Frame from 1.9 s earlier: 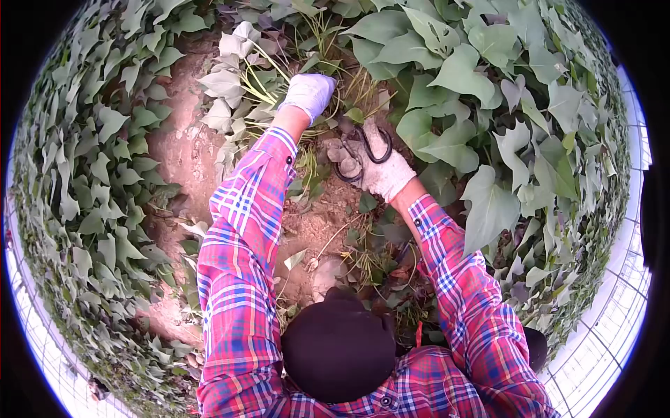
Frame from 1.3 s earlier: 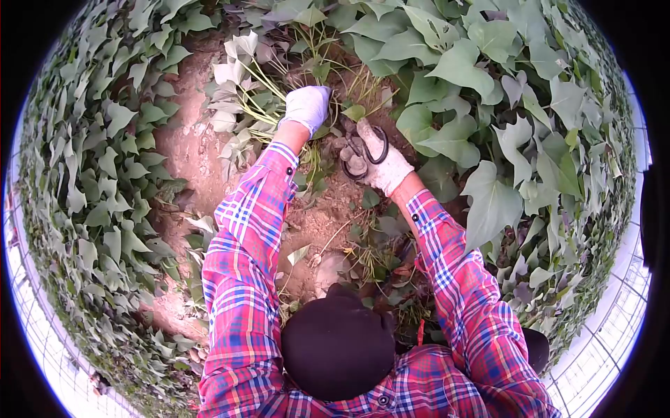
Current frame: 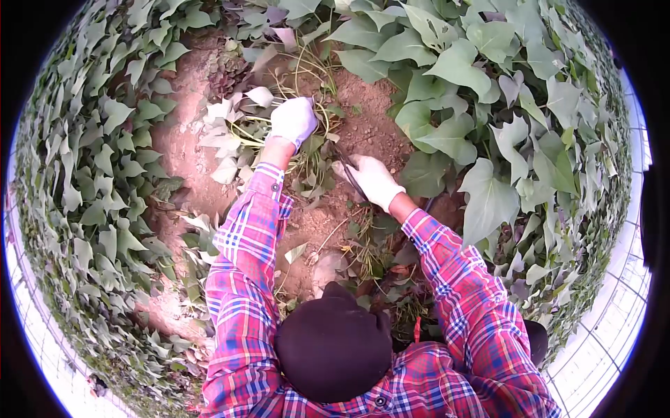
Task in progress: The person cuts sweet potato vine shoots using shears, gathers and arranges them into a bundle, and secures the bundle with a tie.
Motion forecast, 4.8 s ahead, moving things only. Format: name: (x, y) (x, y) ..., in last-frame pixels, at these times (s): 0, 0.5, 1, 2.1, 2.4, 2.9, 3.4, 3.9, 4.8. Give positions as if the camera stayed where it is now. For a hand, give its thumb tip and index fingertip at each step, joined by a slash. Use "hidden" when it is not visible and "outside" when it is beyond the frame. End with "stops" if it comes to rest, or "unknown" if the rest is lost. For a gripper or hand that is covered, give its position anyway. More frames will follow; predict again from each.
black metal shears: (345, 167) (359, 142) (358, 135) (450, 80) (428, 81) (428, 94) (430, 93) (428, 122) (464, 266)
large bundle of sweet potato shoots: (254, 127) (256, 123) (256, 125) (303, 81) (308, 78) (312, 67) (314, 75) (303, 91) outside
left hand: (310, 112)/(308, 108) (313, 110)/(310, 103) (310, 108)/(310, 103) (377, 60)/(371, 56) (386, 65)/(377, 57) (382, 59)/(379, 57) (383, 62)/(376, 60) (374, 75)/(365, 66) outside
right hand: (335, 168)/(347, 177) (375, 144)/(354, 157) (369, 124)/(348, 150) (466, 72)/(439, 92) (438, 66)/(415, 94) (423, 75)/(415, 106) (418, 72)/(414, 97) (416, 106)/(416, 124) (459, 293)/(453, 270)

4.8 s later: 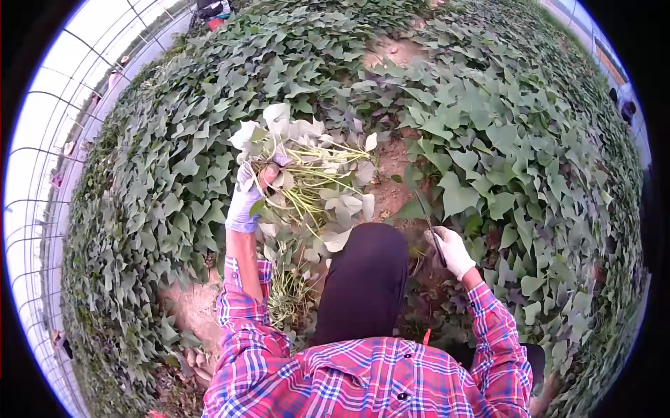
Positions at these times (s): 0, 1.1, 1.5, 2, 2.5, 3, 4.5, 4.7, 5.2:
large bundle of sweet potato shoots: (304, 172) (412, 359) (422, 385) (418, 356) (456, 308) (402, 333) (304, 277) (301, 277) (270, 240)
left hand: (272, 171)/(278, 160) (444, 286)/(443, 269) (483, 304)/(468, 302) (459, 283)/(451, 266) (444, 261)/(446, 245) (430, 285)/(424, 263) (401, 310)/(339, 249) (377, 270)/(341, 229) (316, 232)/(322, 225)
right hand: (427, 234)/(429, 236) (422, 299)/(426, 294) (505, 322)/(506, 253) (419, 321)/(433, 289) (417, 304)/(436, 277) (417, 300)/(424, 280) (421, 264)/(404, 243) (402, 267)/(374, 251) (403, 265)/(399, 235)

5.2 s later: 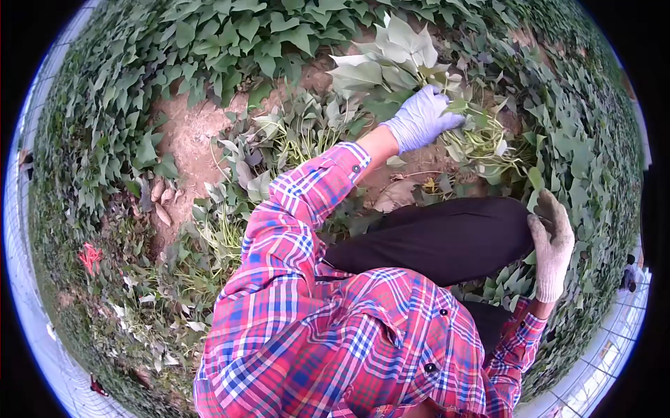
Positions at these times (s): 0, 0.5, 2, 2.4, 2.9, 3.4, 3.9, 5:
black metal shears: hidden hidden (452, 208) (454, 215) (456, 224) (491, 260) (501, 338) (512, 314)
large bundle of sweet potato shoots: (434, 99) (370, 117) (383, 109) (383, 109) (383, 109) hidden hidden hidden
left hand: (449, 124)/(457, 122) (364, 142)/(368, 134) (392, 188)/(393, 182) (379, 207)/(380, 200) (365, 159)/(362, 157) (395, 137)/(393, 136) (450, 151)/(450, 152) (496, 269)/(502, 267)
right hand: (535, 220)/(545, 196) (542, 238)/(543, 224) (448, 224)/(458, 219) (437, 239)/(452, 235) (444, 236)/(452, 239) (491, 264)/(492, 259) (500, 338)/(500, 339) (509, 317)/(508, 312)

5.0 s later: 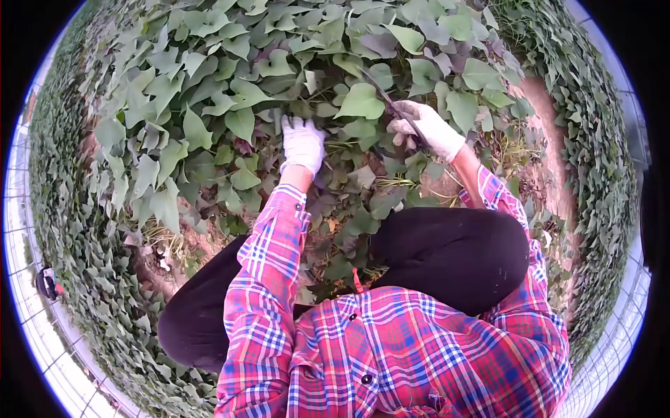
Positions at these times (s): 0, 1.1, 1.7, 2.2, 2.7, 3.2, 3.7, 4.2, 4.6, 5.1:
black metal shears: (395, 108) (390, 172) (395, 141) (382, 151) (383, 158) (378, 162) (381, 168) (377, 194) (401, 187) (393, 192)
small bundle of sweet potato shoots: hidden hidden hidden hidden hidden hidden hidden (275, 188) (292, 208) (291, 217)
left hand: (327, 150)/(323, 134) (349, 204)/(343, 190) (354, 179)/(349, 169) (326, 137)/(323, 131) (338, 146)/(334, 138) (337, 143)/(336, 137) (296, 124)/(294, 122) (314, 168)/(312, 158) (344, 195)/(345, 182) (344, 201)/(345, 192)
right hand: (399, 124)/(392, 112) (392, 171)/(384, 184) (412, 126)/(393, 138) (405, 135)/(369, 163) (399, 142)/(376, 164) (386, 152)/(371, 174) (384, 159)/(372, 179) (382, 188)/(375, 209) (399, 177)/(394, 198) (385, 186)/(384, 197)

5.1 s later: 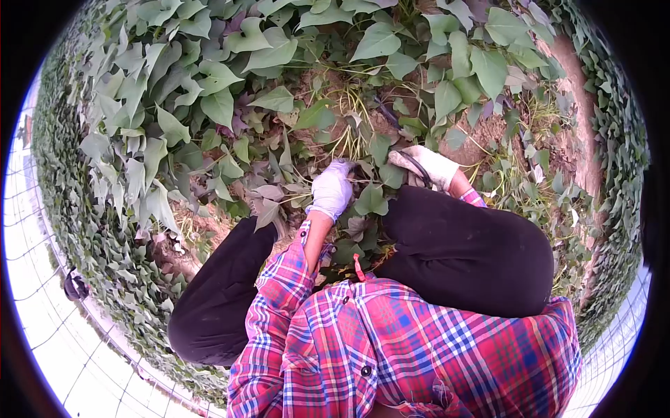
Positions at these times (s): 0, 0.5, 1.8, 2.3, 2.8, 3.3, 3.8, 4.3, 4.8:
black metal shears: (403, 163) (437, 132) (377, 89) (370, 88) (364, 85) (366, 90) (382, 98) (378, 80) (364, 79)
small bundle of sweet potato shoots: (293, 195) (309, 108) (272, 67) (281, 57) (275, 55) (269, 57) (205, 79) (252, 66) (272, 61)
left hand: (350, 174)/(350, 164) (371, 75)/(383, 57) (310, 60)/(313, 45) (338, 50)/(337, 45) (335, 48)/(338, 45) (331, 55)/(333, 49) (144, 87)/(154, 82) (309, 23)/(308, 21) (327, 40)/(329, 36)
right hand: (393, 158)/(394, 169) (448, 138)/(436, 150) (398, 64)/(366, 81) (385, 67)/(355, 82) (385, 65)/(356, 86) (371, 72)/(355, 97) (390, 85)/(371, 103) (401, 62)/(364, 79) (384, 59)/(347, 81)

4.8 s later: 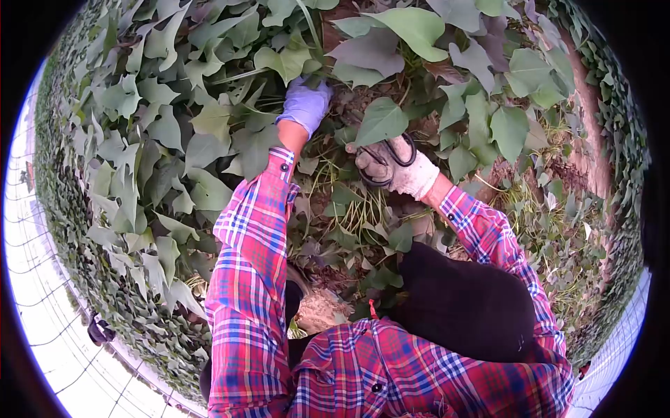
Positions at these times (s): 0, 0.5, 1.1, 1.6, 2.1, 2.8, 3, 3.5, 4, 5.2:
black metal shears: (372, 149) (367, 157) (378, 170) (436, 210) (425, 215) (411, 222) (429, 211) (424, 228) (409, 216) (405, 140)
small bundle of sweet potato shoots: (264, 125) (261, 129) (237, 151) (164, 343) (193, 403) (269, 346) (266, 337) (281, 333) (277, 333) (283, 328)
left hand: (321, 91)/(323, 85) (319, 95)/(318, 94) (305, 117)/(301, 109) (96, 359)/(91, 336) outside/(136, 408) (307, 315)/(308, 302) (307, 304)/(306, 290) (326, 297)/(323, 283) (326, 298)/(323, 282) (327, 293)/(326, 276)
right hand: (392, 124)/(352, 152) (388, 129)/(351, 161) (387, 151)/(365, 174) (450, 202)/(423, 215) (466, 249)/(443, 254) (411, 237)/(414, 240) (426, 211)/(420, 215) (420, 239)/(420, 230) (401, 221)/(403, 210) (419, 146)/(408, 129)

